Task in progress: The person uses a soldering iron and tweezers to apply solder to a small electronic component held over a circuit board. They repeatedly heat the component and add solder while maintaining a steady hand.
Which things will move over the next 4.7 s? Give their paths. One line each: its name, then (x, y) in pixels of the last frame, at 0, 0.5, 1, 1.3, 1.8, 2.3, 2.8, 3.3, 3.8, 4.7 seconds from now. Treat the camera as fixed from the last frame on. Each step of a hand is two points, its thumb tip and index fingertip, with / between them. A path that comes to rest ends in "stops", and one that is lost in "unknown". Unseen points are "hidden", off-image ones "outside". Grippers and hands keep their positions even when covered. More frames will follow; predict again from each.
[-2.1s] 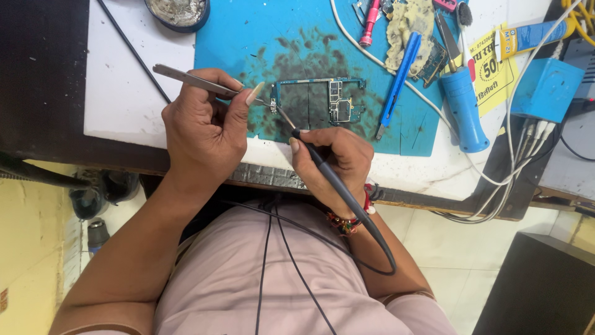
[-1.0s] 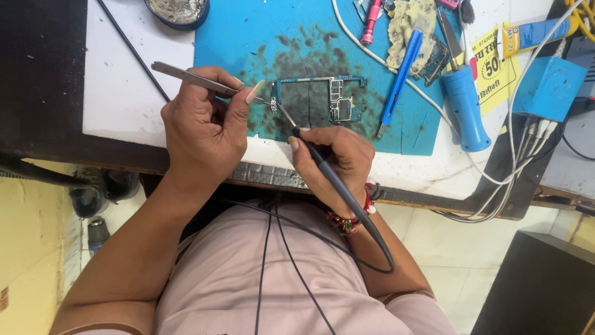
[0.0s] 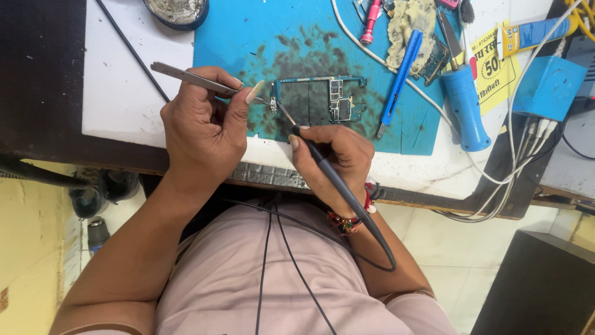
metal tweezers: (209, 84) (211, 84) (201, 80) (209, 74) (205, 72) (210, 78) (214, 77) stops
black soldering iron: (329, 171) (344, 169) (338, 126) (328, 149) (353, 160) (343, 161) stops
phone circuit board: (335, 88) (335, 88) (312, 91) (313, 118) (295, 153) stops
left hand: (250, 88)/(233, 83) (250, 88)/(232, 83) (250, 86)/(231, 79) (254, 78)/(234, 75) (249, 73)/(230, 75) (253, 78)/(232, 73) stops
right hand: (296, 138)/(306, 133) (312, 128)/(317, 110) (327, 99)/(334, 77) (317, 116)/(327, 99) (320, 126)/(328, 117) (308, 128)/(318, 123) stops

